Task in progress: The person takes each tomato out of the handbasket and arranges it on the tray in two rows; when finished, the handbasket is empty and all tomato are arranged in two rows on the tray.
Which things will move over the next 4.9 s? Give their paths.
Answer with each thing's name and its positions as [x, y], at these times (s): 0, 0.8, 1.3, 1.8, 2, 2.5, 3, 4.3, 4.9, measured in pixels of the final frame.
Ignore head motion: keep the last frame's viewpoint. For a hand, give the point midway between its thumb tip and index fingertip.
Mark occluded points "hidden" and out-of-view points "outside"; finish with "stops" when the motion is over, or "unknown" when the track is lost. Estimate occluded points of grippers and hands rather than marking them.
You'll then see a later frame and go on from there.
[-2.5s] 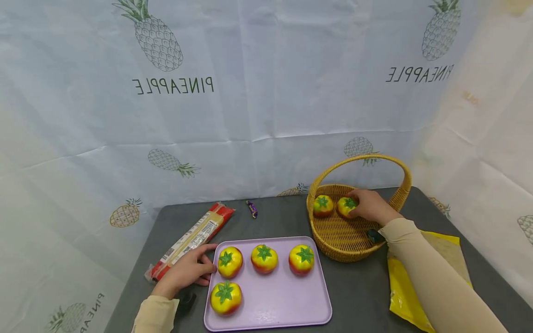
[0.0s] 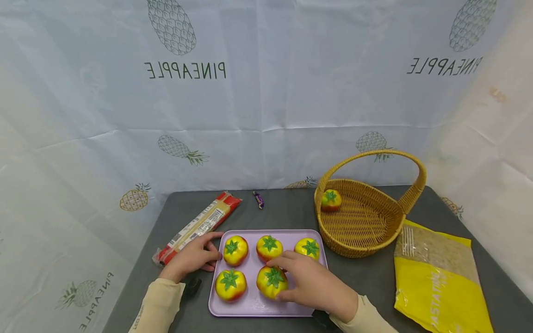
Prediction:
right hand: [270, 289] [268, 292] [267, 293] [268, 290] [269, 290] [273, 286] [277, 281] [335, 214] [338, 200]

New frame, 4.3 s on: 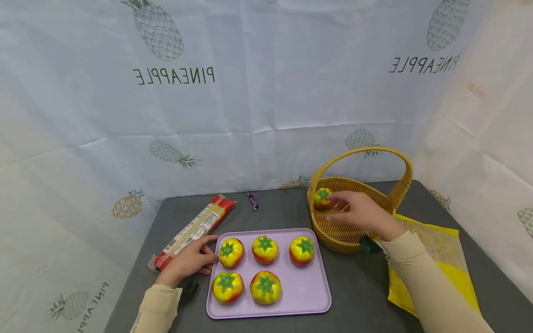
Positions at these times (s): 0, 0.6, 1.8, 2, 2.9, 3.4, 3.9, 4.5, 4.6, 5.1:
yellow-red tomato with green top: [323, 198] [323, 198] [323, 198] [323, 199] [330, 204] [324, 223] [308, 255] [304, 282] stops
right hand: [328, 211] [330, 197] [324, 197] [323, 197] [330, 205] [325, 225] [309, 258] [303, 284] stops

